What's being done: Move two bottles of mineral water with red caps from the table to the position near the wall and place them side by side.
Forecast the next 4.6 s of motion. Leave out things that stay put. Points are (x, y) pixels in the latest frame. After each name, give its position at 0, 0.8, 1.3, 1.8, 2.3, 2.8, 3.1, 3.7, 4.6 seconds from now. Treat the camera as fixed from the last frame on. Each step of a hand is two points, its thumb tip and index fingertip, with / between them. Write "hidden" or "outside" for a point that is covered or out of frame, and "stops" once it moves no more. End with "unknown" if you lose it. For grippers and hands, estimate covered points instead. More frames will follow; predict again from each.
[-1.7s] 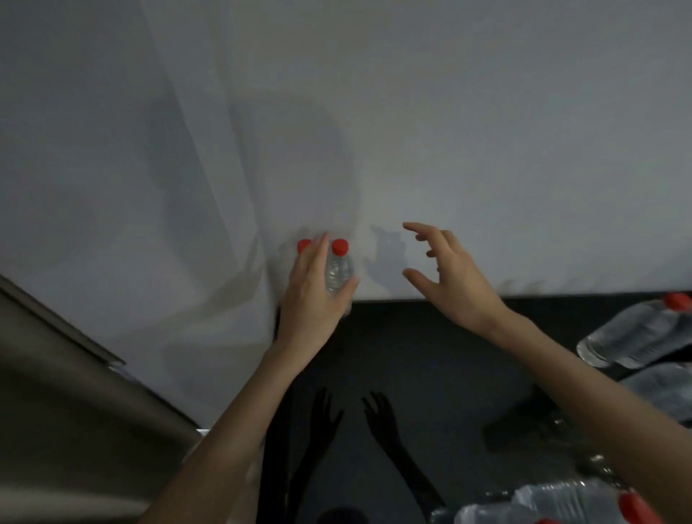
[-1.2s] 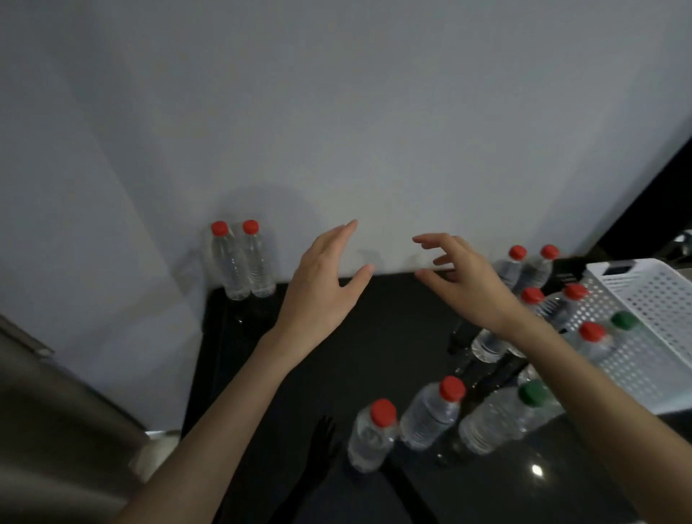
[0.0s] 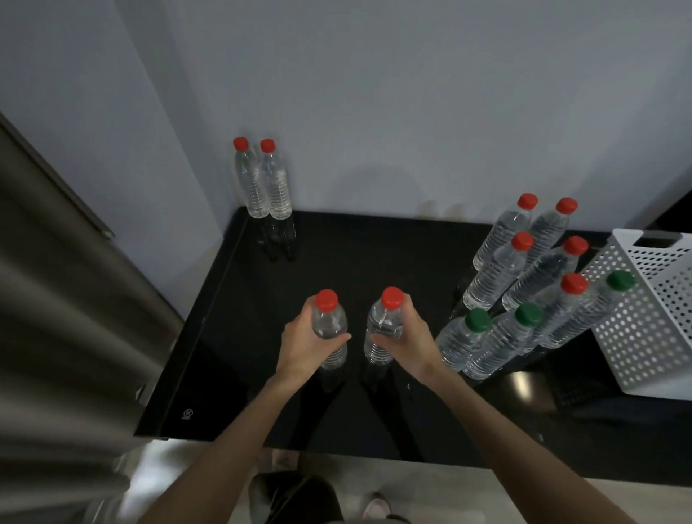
red-capped water bottle: (330, 330) (290, 206) (298, 189) (303, 193) (303, 192) (303, 185) stops
red-capped water bottle: (384, 326) (323, 221) (325, 200) (325, 198) (321, 186) (324, 182) stops
left hand: (352, 339)/(329, 302) (301, 207)/(289, 182) (310, 189)/(301, 167) (295, 209)/(287, 201) (299, 202)/(303, 213) (298, 193)/(301, 207) (287, 172)/(292, 178) (362, 150)/(371, 134) (534, 264)/(518, 235)
right hand: (372, 336)/(384, 301) (310, 224)/(320, 195) (314, 200)/(324, 176) (315, 199)/(324, 176) (308, 184)/(325, 162) (312, 182)/(334, 164) (321, 170)/(336, 163) (416, 174)/(418, 155) (561, 293)/(561, 274)

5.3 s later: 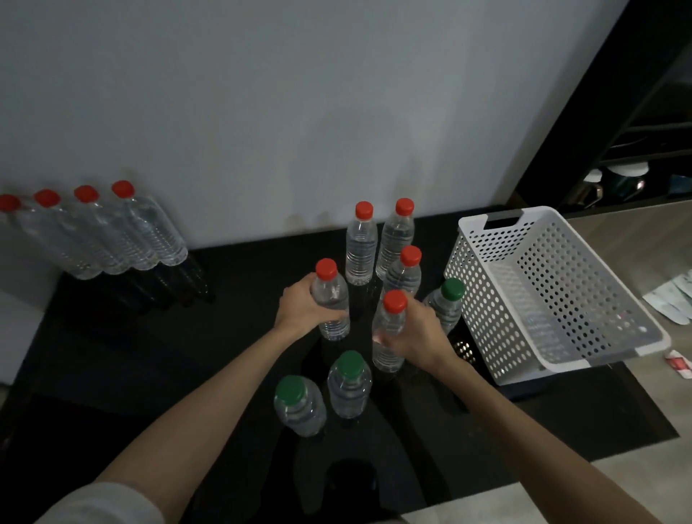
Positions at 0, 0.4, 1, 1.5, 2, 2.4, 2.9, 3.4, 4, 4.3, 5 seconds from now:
red-capped water bottle: (331, 299) (244, 280) (123, 254) (156, 248) (167, 244) (162, 243) (174, 220) (179, 215) (172, 217) stops
red-capped water bottle: (389, 332) (306, 296) (140, 235) (150, 208) (125, 186) (36, 151) (36, 151) (120, 182) (171, 196) (184, 203) (214, 215)
left hand: (345, 316)/(334, 287) (254, 292)/(234, 265) (126, 262)/(109, 239) (165, 259)/(152, 240) (173, 257)/(162, 235) (168, 277)/(183, 281) (169, 284)/(189, 287) (175, 244)/(191, 248) (178, 238)/(195, 243) (166, 227)/(184, 230) (233, 188)/(230, 162)
right hand: (373, 338)/(382, 306) (305, 301)/(313, 271) (175, 244)/(191, 215) (189, 228)/(205, 204) (181, 219)/(204, 179) (130, 222)/(138, 202) (158, 199)/(154, 180) (182, 197)/(184, 173) (186, 187)/(200, 175) (188, 186)/(196, 169) (301, 185)/(303, 166)

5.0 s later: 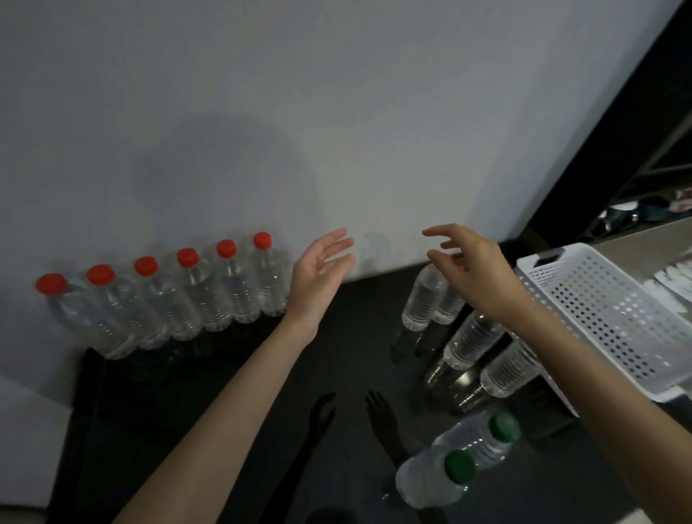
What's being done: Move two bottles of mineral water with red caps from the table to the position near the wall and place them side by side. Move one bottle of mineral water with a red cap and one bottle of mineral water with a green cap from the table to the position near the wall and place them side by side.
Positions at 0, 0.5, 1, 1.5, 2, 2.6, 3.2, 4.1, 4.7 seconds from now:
red-capped water bottle: (425, 296) (425, 296) (423, 293) (387, 313) (212, 352) (97, 360) (95, 352) stops
red-capped water bottle: (472, 339) (472, 339) (470, 331) (437, 336) (286, 345) (153, 343) (124, 338) stops
left hand: (353, 257)/(349, 232) (462, 278)/(430, 248) (452, 293)/(431, 272) (416, 310)/(393, 292) (229, 352)/(206, 338) (87, 357)/(68, 341) (88, 342)/(58, 326) (116, 296)/(103, 263) (447, 273)/(438, 243)
right hand: (428, 251)/(423, 232) (497, 311)/(485, 289) (487, 318)/(483, 303) (448, 322)/(441, 303) (278, 328)/(280, 308) (120, 326)/(122, 308) (84, 321)/(85, 301) (224, 294)/(212, 264) (474, 265)/(467, 241)

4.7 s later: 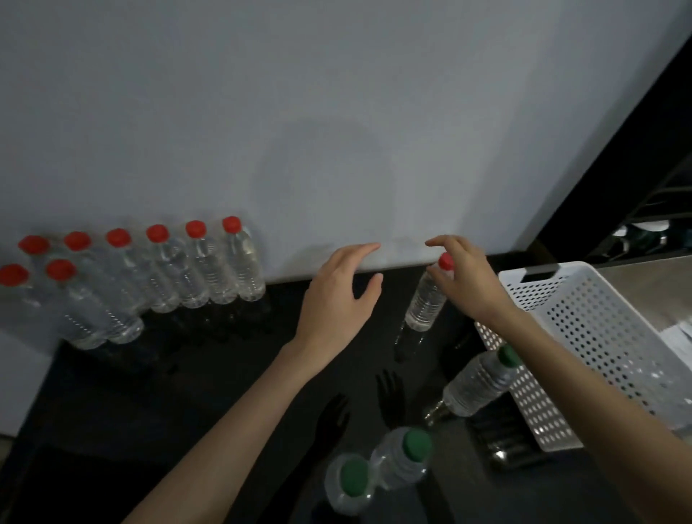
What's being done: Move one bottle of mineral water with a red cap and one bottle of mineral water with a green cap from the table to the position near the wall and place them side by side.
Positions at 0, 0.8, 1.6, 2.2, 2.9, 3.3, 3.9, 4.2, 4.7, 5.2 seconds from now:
red-capped water bottle: (429, 295) (439, 298) (410, 310) (229, 315) (142, 298) (132, 295) stops
green-capped water bottle: (481, 380) (488, 377) (394, 351) (139, 372) (92, 370) (81, 374) (108, 363) (159, 322) (175, 289) (169, 290)
left hand: (379, 273)/(377, 241) (500, 400)/(497, 352) (411, 368)/(404, 330) (150, 387)/(138, 352) (98, 381)/(90, 349) (93, 390)/(68, 348) (106, 383)/(120, 382) (157, 350)/(165, 345) (171, 365)/(201, 330) (166, 324)/(174, 316)
right hand: (431, 270)/(428, 244) (462, 287)/(463, 272) (418, 295)/(420, 279) (207, 298)/(213, 283) (102, 284)/(109, 270) (96, 282)/(92, 255) (63, 354)/(63, 330) (123, 307)/(124, 290) (143, 271)/(146, 251) (153, 290)/(149, 256)

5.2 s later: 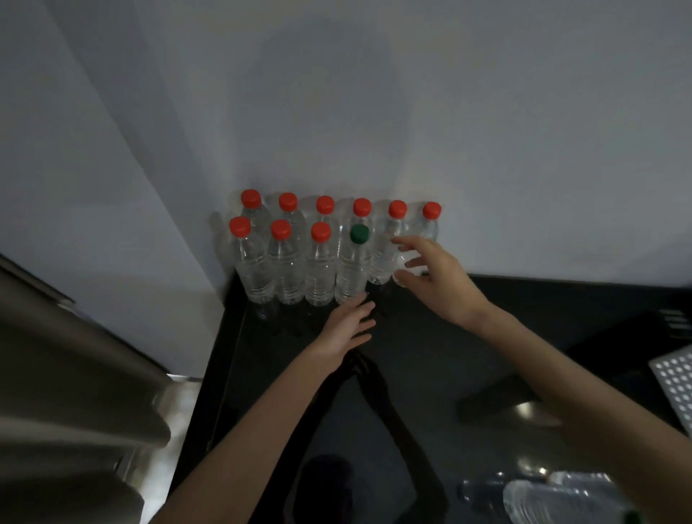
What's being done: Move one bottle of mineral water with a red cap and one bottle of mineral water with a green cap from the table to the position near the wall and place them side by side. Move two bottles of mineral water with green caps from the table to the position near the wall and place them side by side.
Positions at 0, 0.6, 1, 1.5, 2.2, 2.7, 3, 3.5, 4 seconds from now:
green-capped water bottle: (562, 505) (562, 505) (562, 505) (570, 513) (427, 369) (396, 284) (395, 268) (394, 269) (386, 267)
green-capped water bottle: (641, 509) (641, 509) (641, 509) (634, 513) (466, 379) (426, 289) (423, 272) (423, 273) (418, 270)
left hand: (376, 304)/(366, 295) (600, 453)/(582, 400) outside/(632, 500) outside/(605, 504) (462, 374)/(440, 343) (419, 280)/(408, 261) (417, 265)/(400, 245) (397, 303)/(384, 276) (395, 280)/(392, 289)
right hand: (397, 274)/(394, 237) outside outside outside/(688, 502) (488, 371)/(488, 350) (434, 268)/(441, 257) (428, 250)/(436, 238) (428, 268)/(439, 238) (417, 262)/(433, 234)

